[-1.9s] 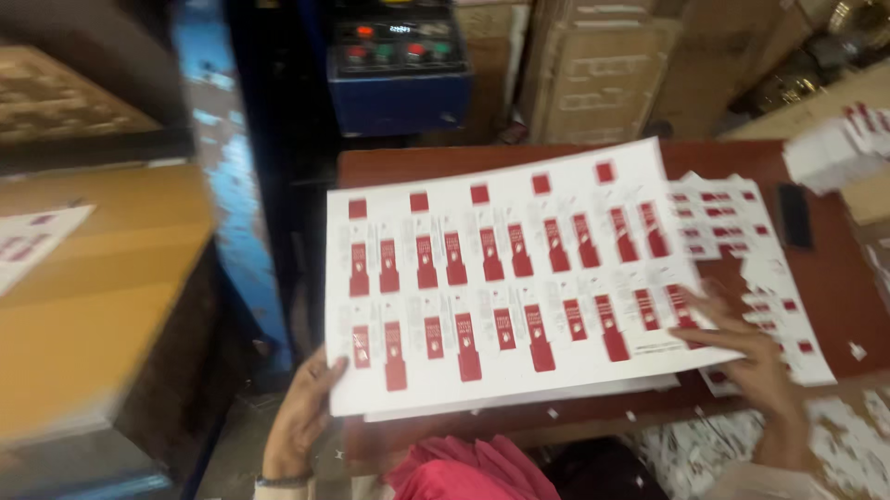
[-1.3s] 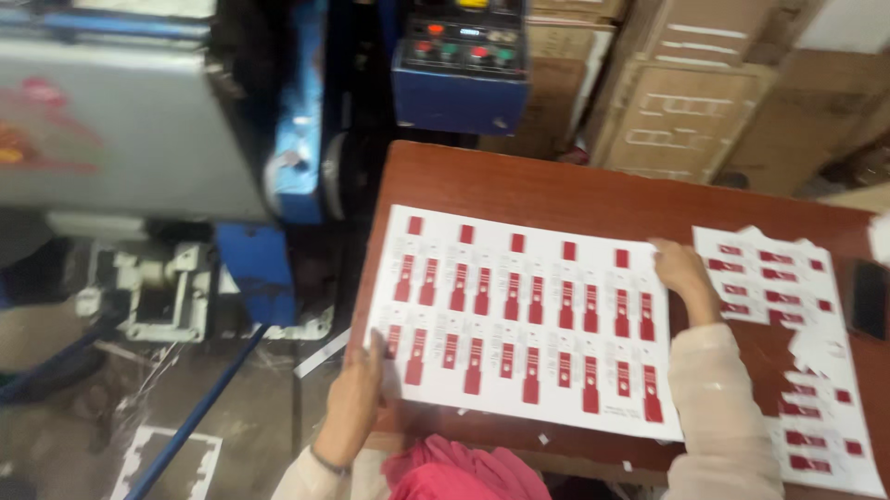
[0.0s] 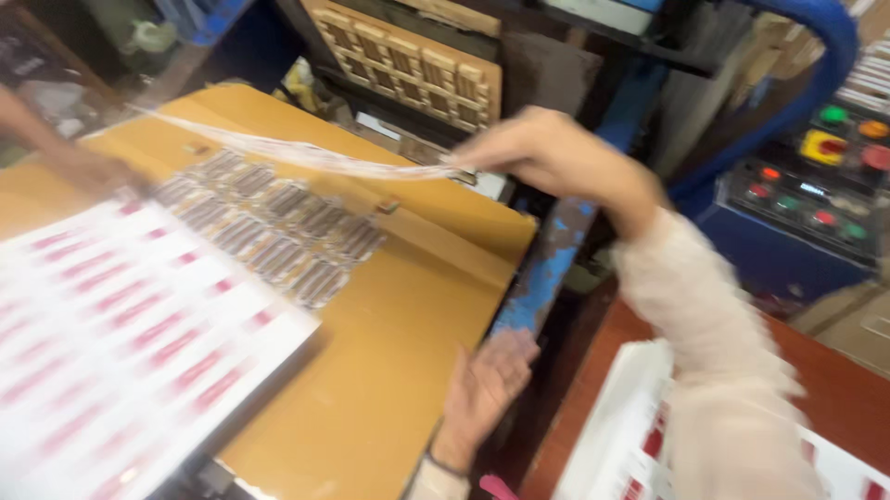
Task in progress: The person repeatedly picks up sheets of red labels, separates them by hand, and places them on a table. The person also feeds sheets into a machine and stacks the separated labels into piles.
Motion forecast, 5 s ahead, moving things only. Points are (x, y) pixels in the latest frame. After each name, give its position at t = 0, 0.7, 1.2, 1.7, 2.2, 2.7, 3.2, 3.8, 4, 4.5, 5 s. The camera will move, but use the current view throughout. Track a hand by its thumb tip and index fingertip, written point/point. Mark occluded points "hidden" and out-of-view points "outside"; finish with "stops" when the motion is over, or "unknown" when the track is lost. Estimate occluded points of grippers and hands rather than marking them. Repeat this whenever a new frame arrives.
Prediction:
white sheet of red labels: (306, 156) outside outside outside outside outside hidden hidden hidden hidden hidden
white sheet of red labels: (118, 347) hidden hidden hidden (316, 123) (701, 320) outside outside outside (763, 410) (763, 410)
white sheet of red labels: hidden hidden hidden hidden hidden (301, 238) hidden hidden hidden (336, 109) (467, 215)
left hand: (459, 340)/(511, 328) (606, 498)/(589, 431) outside/(566, 463) (615, 435)/(601, 381) (564, 387)/(564, 367) (450, 340)/(509, 330) outside/(591, 464) (555, 496)/(561, 451) (573, 493)/(577, 439) (551, 399)/(552, 393) (470, 352)/(523, 345)
right hand: (511, 180)/(484, 167) outside outside (854, 292)/(845, 284) (385, 146)/(378, 126) outside outside outside outside (440, 185)/(439, 149) (687, 257)/(645, 244)

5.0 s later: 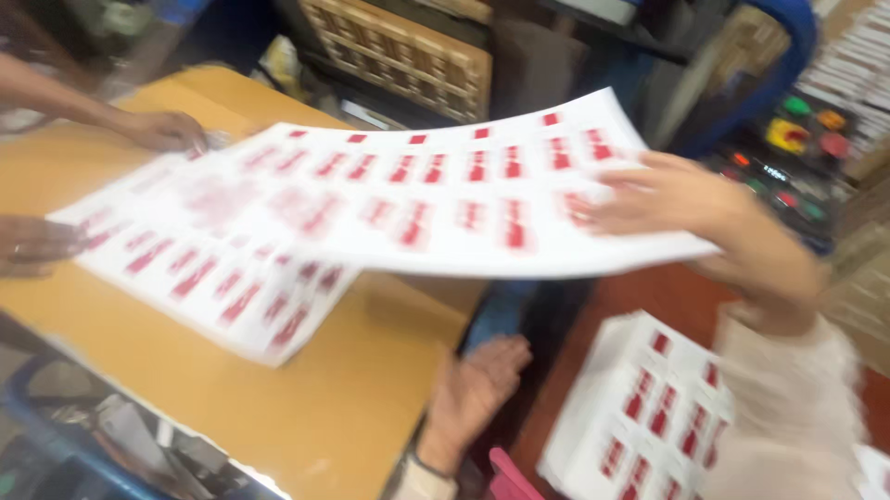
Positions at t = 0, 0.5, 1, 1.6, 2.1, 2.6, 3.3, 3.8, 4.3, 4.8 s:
white sheet of red labels: (438, 194) outside outside (741, 472) (741, 472) (741, 472) hidden hidden hidden hidden
white sheet of red labels: (209, 264) (209, 264) hidden hidden (273, 113) (679, 325) outside outside (704, 357) (704, 357)
white sheet of red labels: hidden hidden hidden hidden hidden (280, 220) hidden hidden hidden (259, 83)
left hand: (448, 346)/(500, 337) (611, 442)/(601, 406) (544, 487)/(565, 436) (572, 460)/(562, 382) (520, 395)/(517, 370) (439, 349)/(511, 342) (577, 462)/(583, 394) (554, 456)/(556, 431) (550, 428)/(529, 370) (499, 377)/(519, 368)
right hand: (654, 241)/(615, 229) outside outside (815, 281)/(807, 266) (342, 152)/(330, 138) outside outside outside (593, 156)/(595, 131) (405, 107)/(376, 87)

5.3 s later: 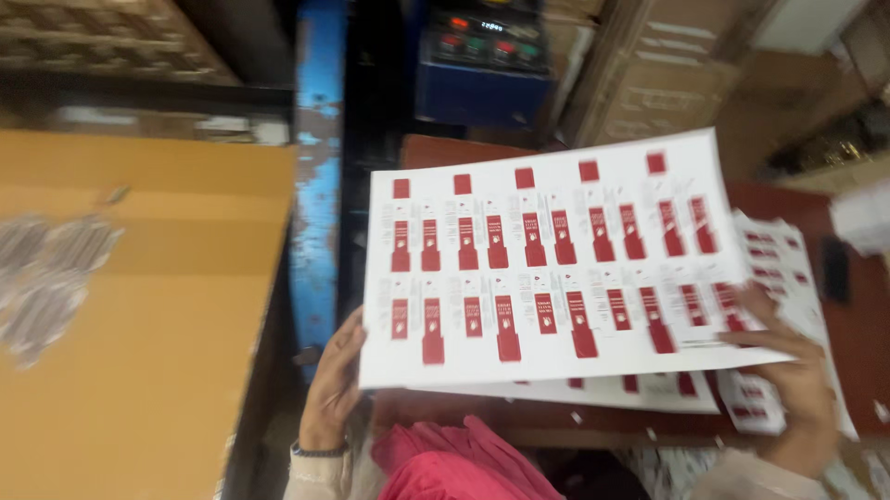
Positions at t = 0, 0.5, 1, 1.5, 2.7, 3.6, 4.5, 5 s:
white sheet of red labels: (556, 267) (563, 314) (545, 304) (561, 319) (545, 316) stops
partly punched-out label sheet: (779, 312) (779, 312) (779, 312) (779, 312) (798, 314) (742, 345) (845, 306) outside
left hand: (355, 330)/(380, 306) (434, 402)/(411, 328) (444, 407)/(424, 332) (434, 393)/(438, 325) (560, 354)/(551, 300) (743, 359)/(708, 334) (814, 259)/(806, 206) (814, 257)/(794, 246)
right hand: (730, 352)/(722, 331) (714, 309)/(735, 276) (659, 239)/(665, 220) (662, 247)/(669, 240) (710, 351)/(746, 339) (766, 328)/(800, 327) (861, 280)/(853, 264) outside

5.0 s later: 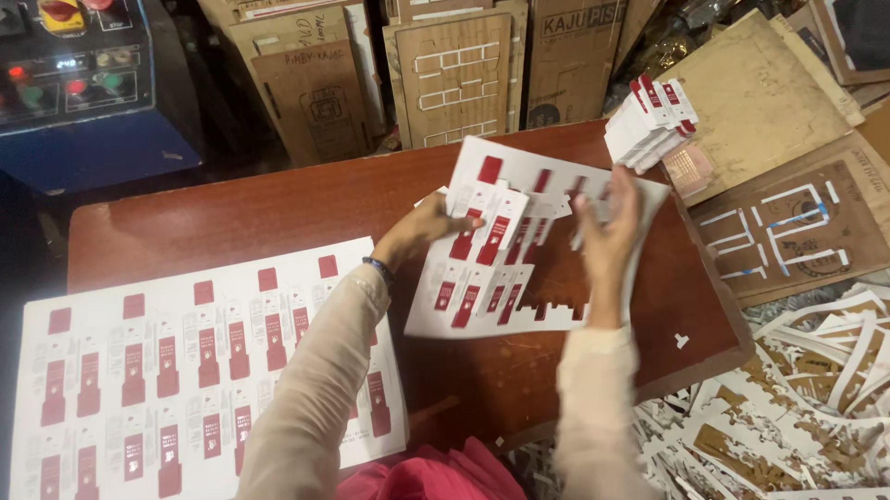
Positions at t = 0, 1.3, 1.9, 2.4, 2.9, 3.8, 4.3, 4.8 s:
partly punched-out label sheet: (535, 243) (524, 308) (523, 300) (517, 303) (507, 305) (467, 288) (461, 270) (445, 281)
bunch of red and white cut labels: (489, 229) (491, 255) (535, 271) (499, 304) (459, 314) (537, 257) (495, 241) (507, 253)
left hand: (480, 230)/(478, 219) (463, 285)/(457, 273) (438, 283)/(433, 278) (430, 253)/(450, 270) (433, 265)/(437, 276) (472, 249)/(463, 249) (468, 238)/(464, 248) (490, 249)/(482, 257)
right hand: (569, 206)/(603, 175) (495, 256)/(503, 235) (539, 271)/(534, 259) (511, 305)/(510, 285) (485, 313)/(476, 301) (551, 264)/(548, 252) (506, 232)/(511, 215) (530, 235)/(539, 230)

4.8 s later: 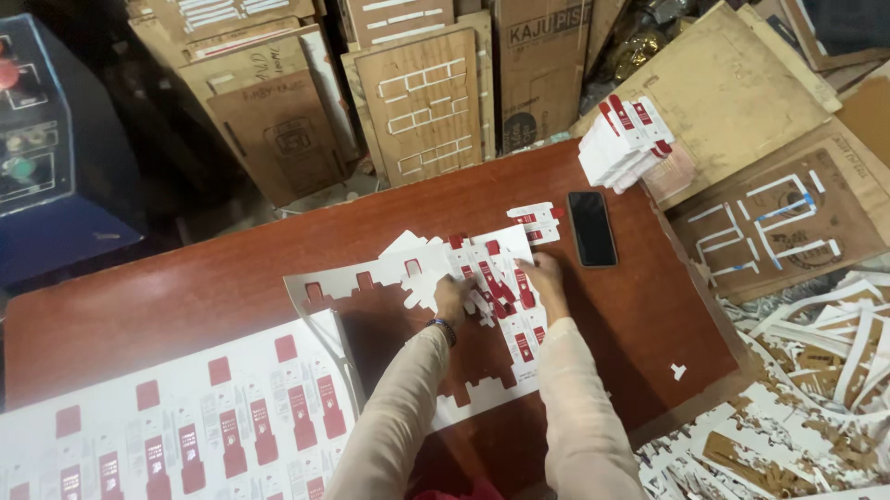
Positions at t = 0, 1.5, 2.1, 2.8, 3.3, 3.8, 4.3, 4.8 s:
partly punched-out label sheet: (424, 333) (439, 350) (482, 357) outside hidden hidden hidden hidden
bunch of red and white cut labels: (494, 281) (540, 368) (619, 407) (539, 394) (557, 468) (512, 419) (475, 385) (418, 345)
left hand: (475, 278)/(468, 286) (529, 373)/(533, 356) (589, 413)/(582, 382) (518, 409)/(521, 368) (514, 493)/(509, 440) (496, 436)/(473, 388) (475, 399)/(469, 379) (411, 344)/(408, 320)
right hand: (515, 261)/(524, 253) (573, 360)/(563, 356) (666, 399)/(665, 390) outside (564, 489)/(585, 451) (522, 420)/(536, 400) (509, 380)/(505, 354) (506, 305)/(514, 267)

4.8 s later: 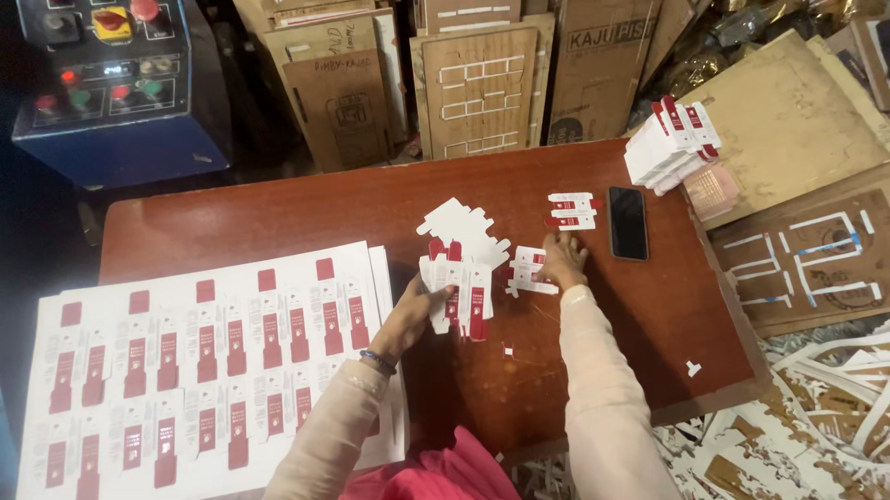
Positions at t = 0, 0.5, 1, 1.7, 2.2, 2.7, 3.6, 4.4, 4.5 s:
bunch of red and white cut labels: (459, 292) (453, 279) (437, 279) (468, 291) (479, 303) (463, 291) (479, 320) (466, 284) (450, 279)
plain white cut labels: (463, 233) (463, 233) (485, 257) hidden hidden hidden hidden hidden hidden
left hand: (454, 289)/(452, 270) (447, 283)/(446, 271) (437, 284)/(429, 270) (459, 293)/(459, 270) (468, 287)/(475, 286) (460, 293)/(458, 280) (475, 311)/(477, 297) (445, 281)/(449, 276) (445, 283)/(444, 273)
right hand: (538, 279)/(549, 245) (472, 291)/(481, 278) (492, 288)/(514, 264) (498, 259)/(489, 274) (490, 283)/(497, 278) (486, 322)/(495, 282) (557, 310)/(561, 292) (464, 304)/(463, 294) (484, 293)/(480, 282)

